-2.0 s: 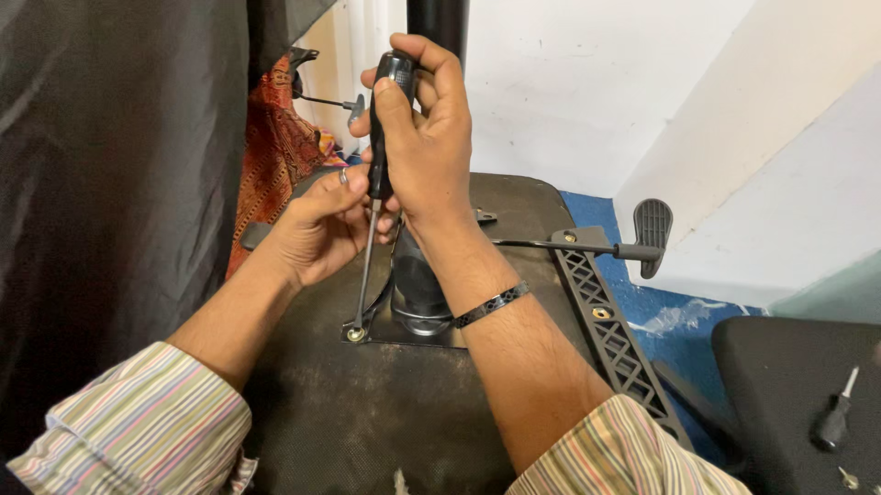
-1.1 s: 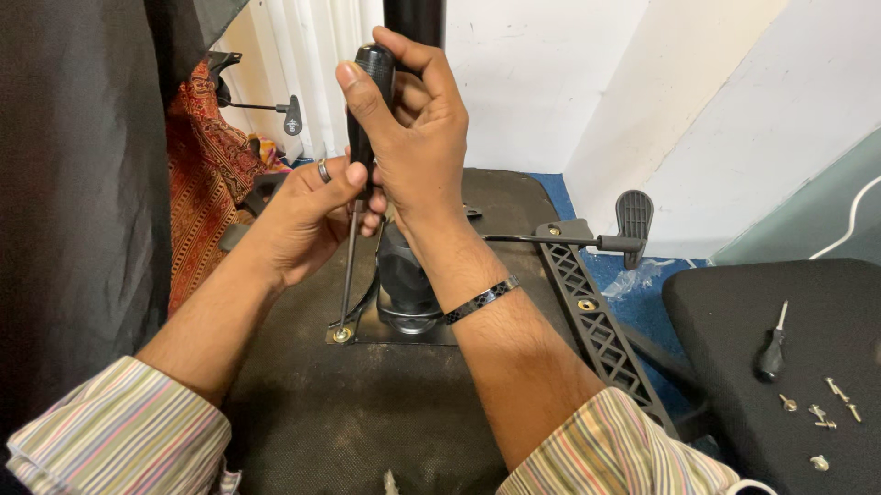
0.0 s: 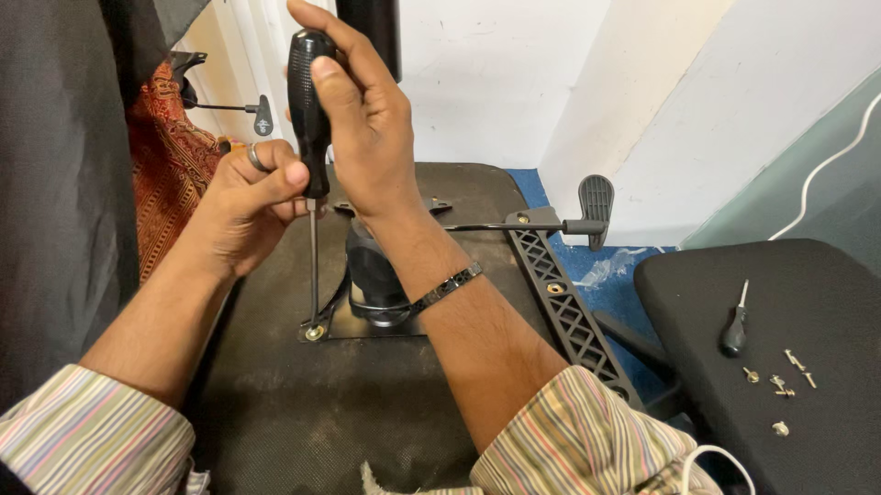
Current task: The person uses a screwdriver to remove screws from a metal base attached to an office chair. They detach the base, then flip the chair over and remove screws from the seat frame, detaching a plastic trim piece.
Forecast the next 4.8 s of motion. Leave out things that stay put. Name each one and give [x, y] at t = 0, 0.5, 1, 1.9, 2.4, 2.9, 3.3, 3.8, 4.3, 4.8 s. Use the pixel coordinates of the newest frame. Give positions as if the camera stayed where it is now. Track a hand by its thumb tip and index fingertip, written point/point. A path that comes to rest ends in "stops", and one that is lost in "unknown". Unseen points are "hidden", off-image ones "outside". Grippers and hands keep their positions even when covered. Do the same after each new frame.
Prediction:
left hand: [299, 165]/[296, 185] [313, 187]/[301, 184] [328, 221]/[332, 217] [316, 225]/[305, 236] [307, 229]/[316, 225] [314, 237]/[320, 237] [321, 251]/[330, 252] [312, 238]/[318, 237] [311, 232]/[309, 237] [303, 222]/[303, 228]
right hand: [315, 59]/[304, 20] [292, 65]/[295, 21] [279, 85]/[293, 23] [274, 79]/[294, 26] [299, 69]/[302, 23] [286, 70]/[294, 20] [285, 74]/[289, 26] [296, 73]/[302, 32] [271, 80]/[290, 21] [290, 96]/[303, 31]

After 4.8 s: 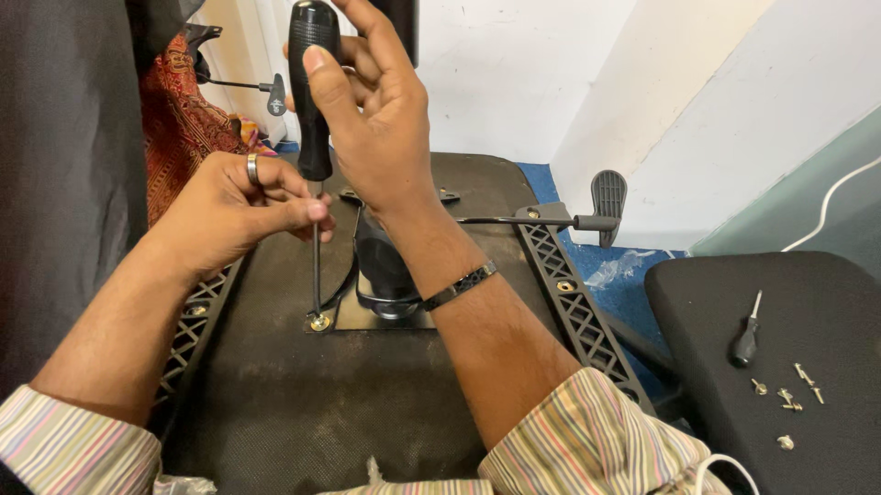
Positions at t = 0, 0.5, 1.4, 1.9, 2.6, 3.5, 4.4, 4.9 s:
large black-handled screwdriver: [315, 157] [320, 158] [333, 166] [324, 159] stops
left hand: [316, 204]/[315, 209] [329, 213]/[325, 226] [340, 235]/[327, 233] [331, 226]/[318, 228] [330, 216]/[340, 221] [318, 211]/[331, 204] [329, 219]/[335, 222] [327, 222]/[321, 225]
right hand: [312, 69]/outside [299, 59]/outside [308, 62]/[325, 5] [320, 59]/outside [296, 75]/outside [328, 65]/outside [336, 51]/outside [306, 55]/outside

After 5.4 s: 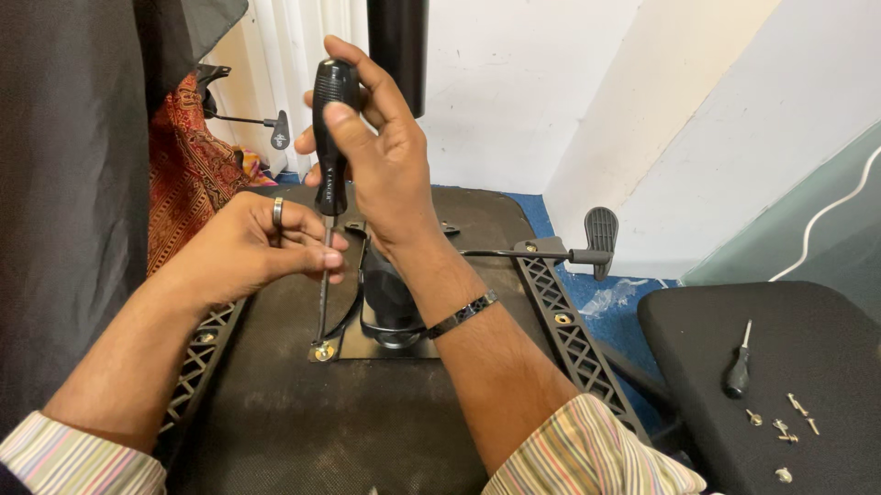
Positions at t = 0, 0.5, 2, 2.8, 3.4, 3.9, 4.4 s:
left hand: [329, 256]/[336, 253] [328, 253]/[334, 251] [327, 253]/[329, 252] [324, 245]/[338, 232] [333, 245]/[330, 252] [330, 245]/[320, 246] [317, 216]/[332, 216]
right hand: [330, 109]/[336, 45] [309, 105]/[334, 44] [315, 107]/[337, 44] [325, 103]/[340, 49] [312, 98]/[332, 45] [306, 112]/[340, 36] [320, 110]/[341, 43]

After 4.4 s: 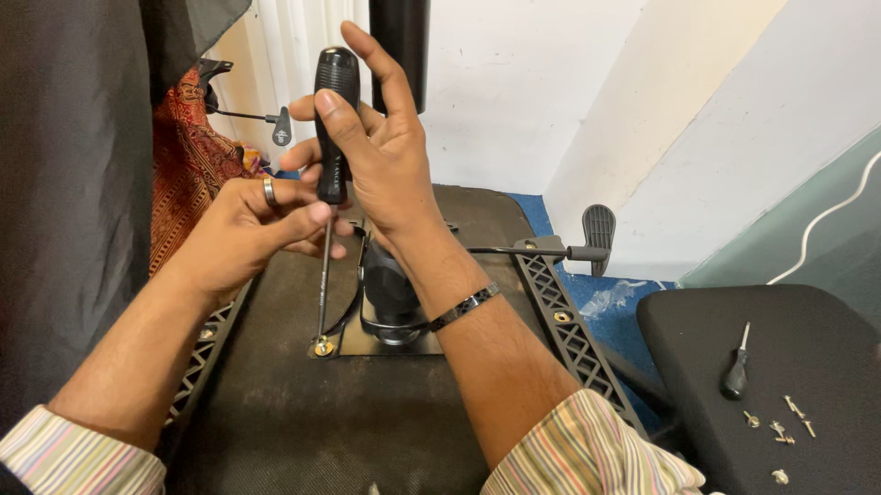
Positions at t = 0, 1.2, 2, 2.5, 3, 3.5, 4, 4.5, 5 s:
large black-handled screwdriver: [332, 184] [336, 186] [273, 213] [242, 228] [236, 218] [222, 207] [246, 232] hidden hidden
short metal screw: [322, 346] [303, 330] [253, 346] [190, 345] [244, 334] [288, 271] [293, 263] [298, 265] [298, 259]
left hand: [321, 212]/[337, 212] [351, 204]/[344, 188] [276, 199]/[298, 222] [243, 193]/[256, 217] [224, 182]/[251, 201] [173, 181]/[221, 190] [261, 265]/[248, 260] [258, 300]/[253, 285] [251, 304]/[251, 286]
right hand: [328, 104]/[350, 37] [367, 89]/[336, 42] [291, 195]/[302, 209] [316, 223]/[327, 231] [303, 297]/[308, 278] [282, 304]/[284, 289] [296, 285]/[284, 281] [297, 280]/[299, 287] [297, 274]/[298, 281]

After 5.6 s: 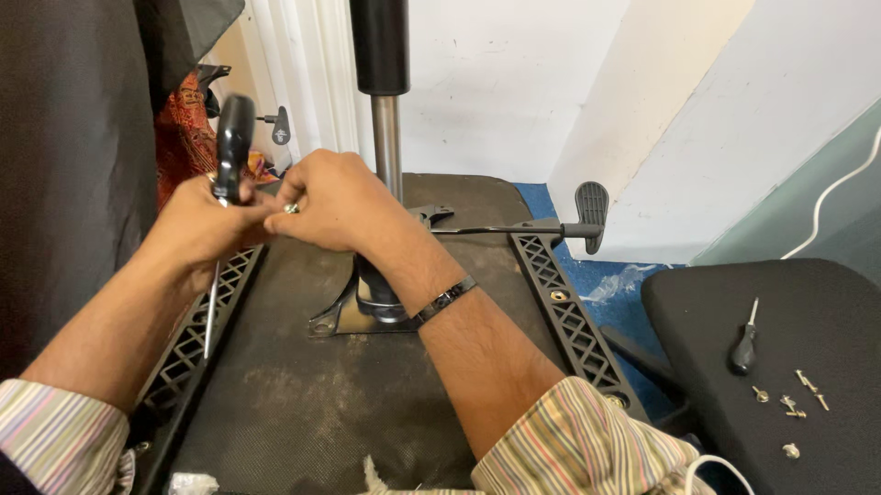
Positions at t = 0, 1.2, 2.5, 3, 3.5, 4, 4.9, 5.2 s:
large black-handled screwdriver: [224, 199] [201, 161] [401, 175] [405, 175] [389, 179] [371, 180] [325, 74] [309, 63]
short metal screw: [292, 208] [296, 167] hidden hidden hidden hidden [751, 417] [751, 417]
chair base with metal mounting plate and gas lift: [384, 275] [384, 275] [384, 275] [384, 275] [384, 275] [384, 275] [375, 276] [358, 261]
left hand: [276, 207]/[247, 198] [228, 116]/[251, 149] [421, 137]/[405, 182] [426, 136]/[409, 186] [408, 141]/[394, 188] [392, 141]/[379, 187] [385, 50]/[376, 78] [371, 49]/[371, 77]
right hand: [270, 225]/[289, 208] [294, 169]/[312, 170] [744, 264]/[748, 263] [722, 381]/[715, 383] [736, 317]/[745, 316] [613, 132]/[604, 117] [434, 267]/[412, 227] [389, 264]/[417, 211]

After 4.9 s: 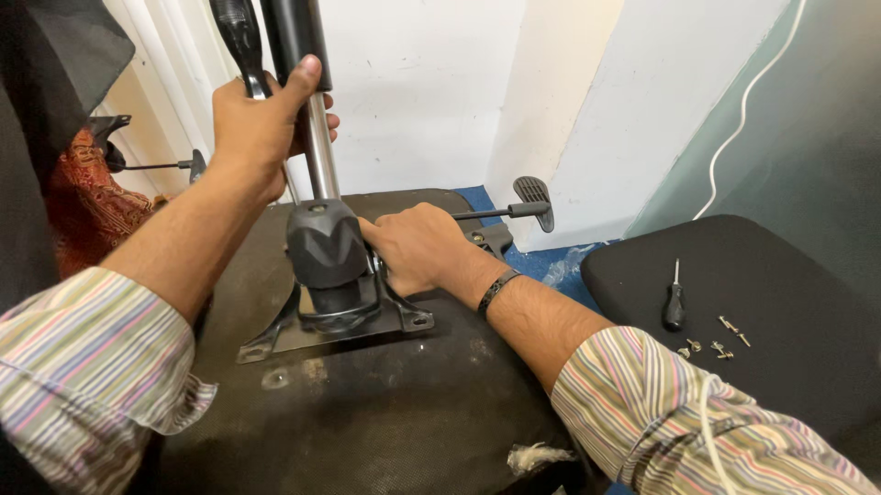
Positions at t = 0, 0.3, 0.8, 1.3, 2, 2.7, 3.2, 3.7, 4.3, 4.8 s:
large black-handled screwdriver: [259, 89] [241, 81] hidden hidden [207, 175] [267, 179] [234, 206] [236, 214] [235, 216] [252, 217]
chair base with metal mounting plate and gas lift: [335, 279] [315, 266] [301, 230] [291, 212] [292, 142] [346, 162] [368, 164] [375, 133] [370, 138] [364, 123]
left hand: [314, 62]/[309, 89] [301, 62]/[305, 90] [298, 128]/[308, 136] [245, 175]/[258, 176] [242, 169]/[239, 184] [286, 174]/[273, 190] [258, 196]/[261, 207] [261, 207]/[264, 216] [258, 209]/[261, 218] [274, 210]/[271, 226]
right hand: [392, 265]/[366, 229] [347, 266]/[367, 213] [319, 263]/[352, 190] [304, 227]/[344, 201] [291, 149]/[329, 180] [348, 179]/[385, 202] [362, 171]/[396, 194] [385, 133]/[385, 150] [430, 208]/[437, 198] [400, 167]/[405, 178]

